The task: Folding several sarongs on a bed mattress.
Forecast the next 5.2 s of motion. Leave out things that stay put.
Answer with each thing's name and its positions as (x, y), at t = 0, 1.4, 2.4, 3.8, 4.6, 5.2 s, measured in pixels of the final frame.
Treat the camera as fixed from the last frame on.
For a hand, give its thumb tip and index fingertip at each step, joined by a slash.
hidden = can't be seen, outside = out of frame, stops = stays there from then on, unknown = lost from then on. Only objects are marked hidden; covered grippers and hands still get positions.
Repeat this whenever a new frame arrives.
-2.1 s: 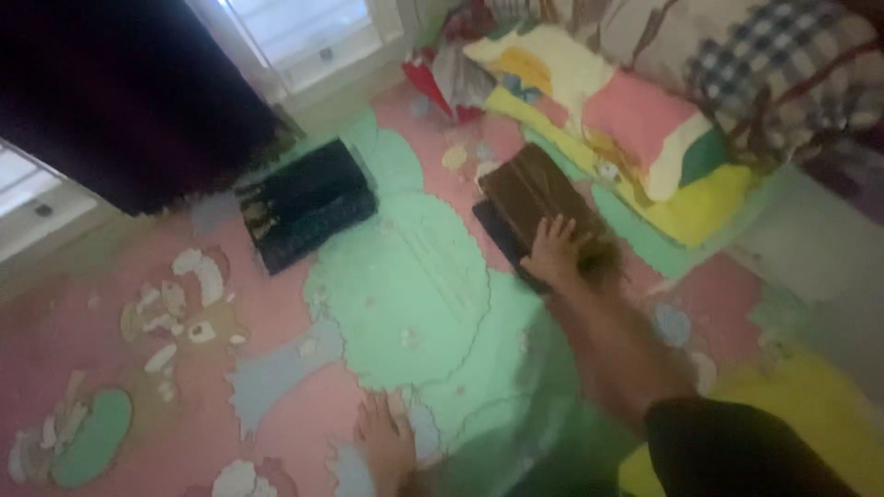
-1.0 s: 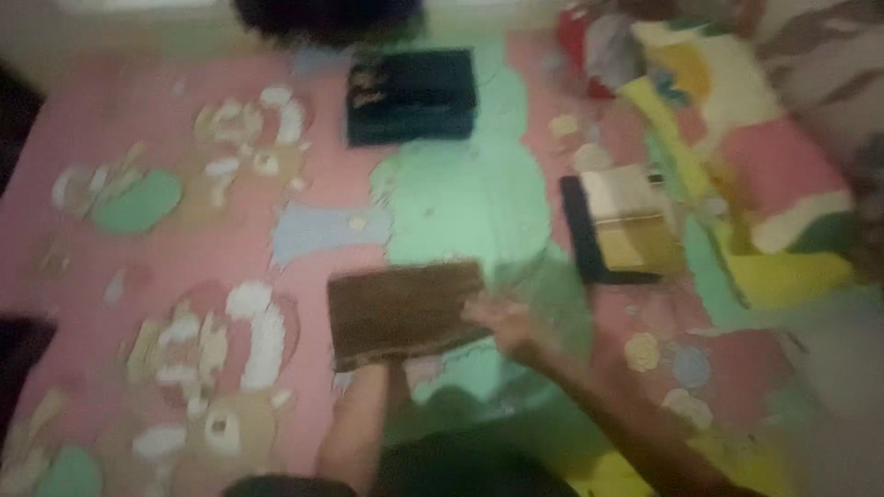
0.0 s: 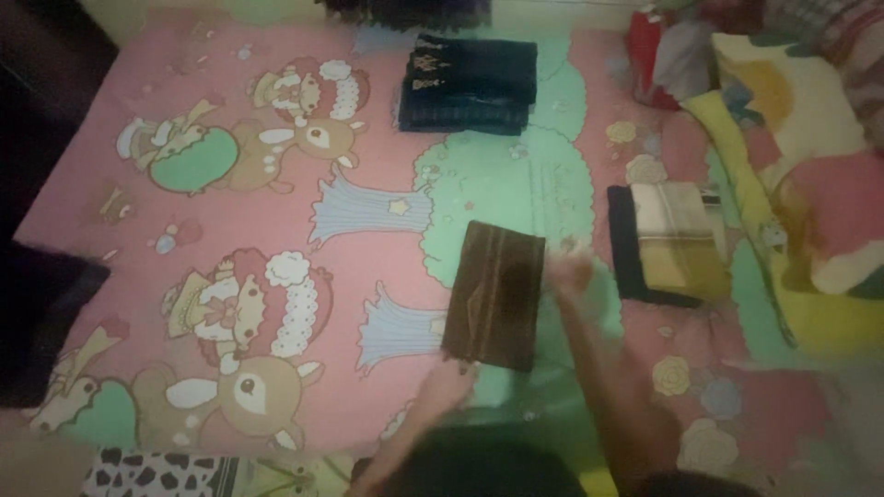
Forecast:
brown patterned sarong: (495, 295) (444, 296) (417, 294) (427, 286) outside (458, 253)
left hand: (470, 354)/(461, 356) (343, 312)/(349, 309) (276, 331)/(265, 323) (394, 319)/(389, 289) unknown
right hand: (531, 261)/(545, 262) (407, 339)/(404, 313) (394, 313)/(391, 285) (463, 308)/(450, 300) outside (581, 355)/(552, 327)

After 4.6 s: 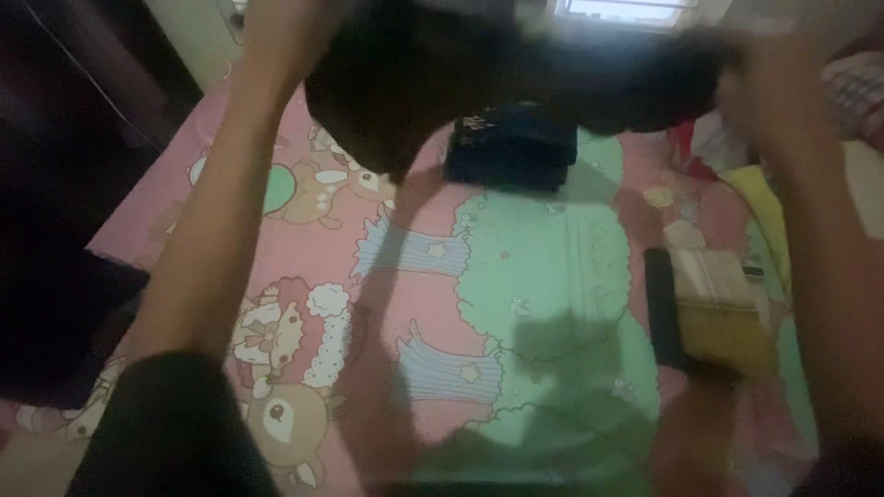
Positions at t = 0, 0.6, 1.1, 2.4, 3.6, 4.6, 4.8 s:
brown patterned sarong: (497, 69) (482, 305) (479, 307) (474, 314) (484, 309) stops
right hand: (723, 73)/(709, 52) (603, 427)/(573, 394) (600, 430)/(577, 397) (577, 334)/(597, 316) (448, 305)/(451, 279) (456, 246)/(471, 224) (450, 242)/(459, 220)

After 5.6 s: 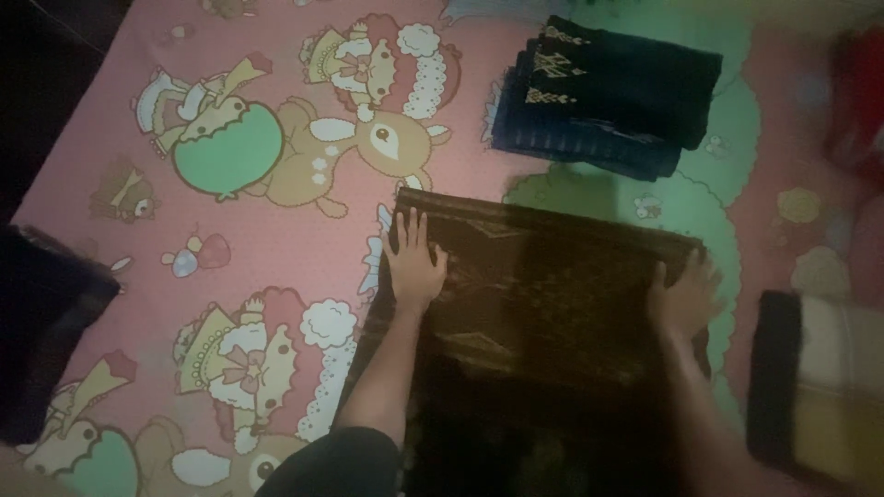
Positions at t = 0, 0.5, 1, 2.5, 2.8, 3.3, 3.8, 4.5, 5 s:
brown patterned sarong: (532, 352) (532, 352) (532, 352) (532, 368) (530, 368) (519, 391) (520, 390) (519, 360) (518, 362)
left hand: (437, 247)/(419, 211) (421, 240)/(402, 202) (382, 333)/(367, 297) (354, 461)/(347, 453) (342, 461)/(338, 441) (332, 468)/(327, 450) (322, 467)/(314, 448) (362, 478)/(347, 414) (325, 459)/(337, 427)
right hand: (659, 262)/(698, 249) (658, 348)/(693, 331) (674, 437)/(698, 424) (356, 431)/(354, 419) (349, 439)/(327, 431) (341, 465)/(339, 458) (353, 463)/(346, 444) outside/(568, 464) outside/(688, 477)

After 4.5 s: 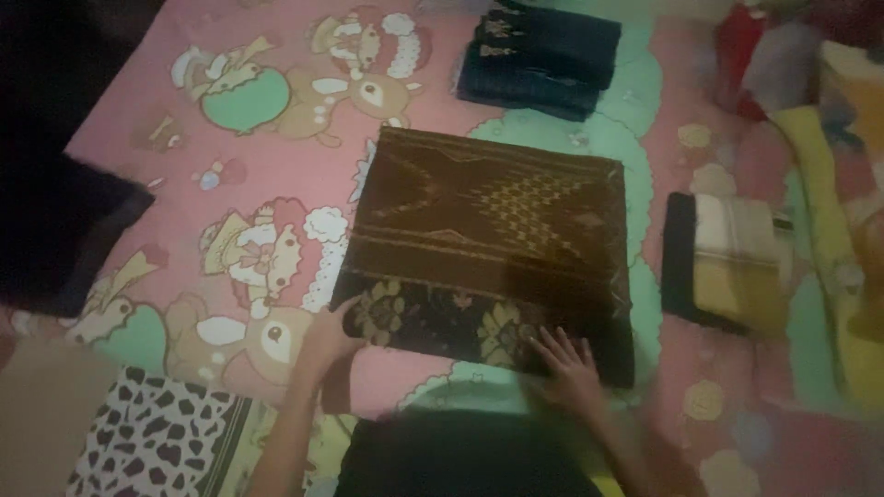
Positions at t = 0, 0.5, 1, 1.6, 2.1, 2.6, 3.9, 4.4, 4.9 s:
brown patterned sarong: (490, 254) (490, 255) (489, 261) (490, 260) (489, 264) (509, 246) (568, 269) (557, 259) (522, 280)
left hand: (365, 342)/(354, 292) (337, 318)/(346, 296) (332, 344)/(353, 321) (335, 338)/(347, 318) (354, 323)/(350, 333) (399, 336)/(399, 311) (559, 321)/(551, 291) (518, 304)/(504, 269) (469, 295)/(454, 288)
right hand: (529, 386)/(532, 335) (633, 370)/(627, 343) (636, 396)/(620, 364) (629, 394)/(608, 366) (521, 319)/(521, 303) (353, 183)/(359, 156) (618, 188)/(629, 176) (599, 277)/(623, 255) (577, 348)/(594, 345)

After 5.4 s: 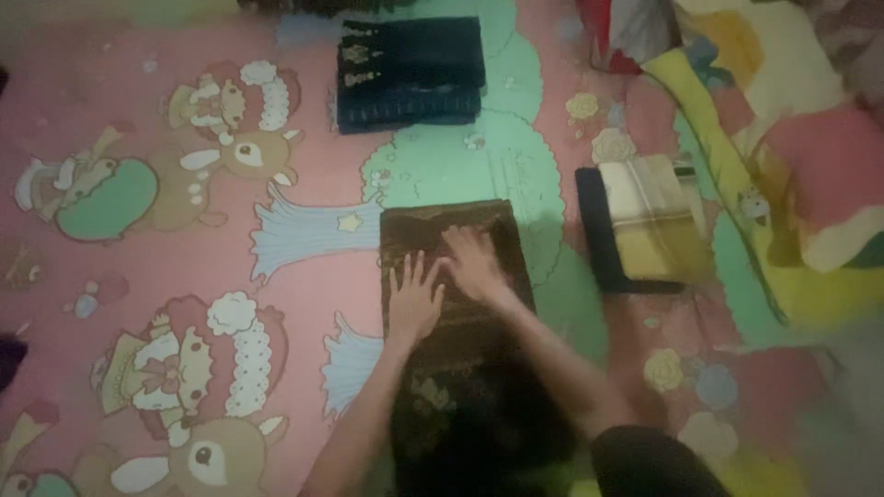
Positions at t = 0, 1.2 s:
left hand: (442, 289)/(433, 259) (410, 209)/(376, 183)
right hand: (447, 260)/(449, 230) (473, 218)/(491, 184)

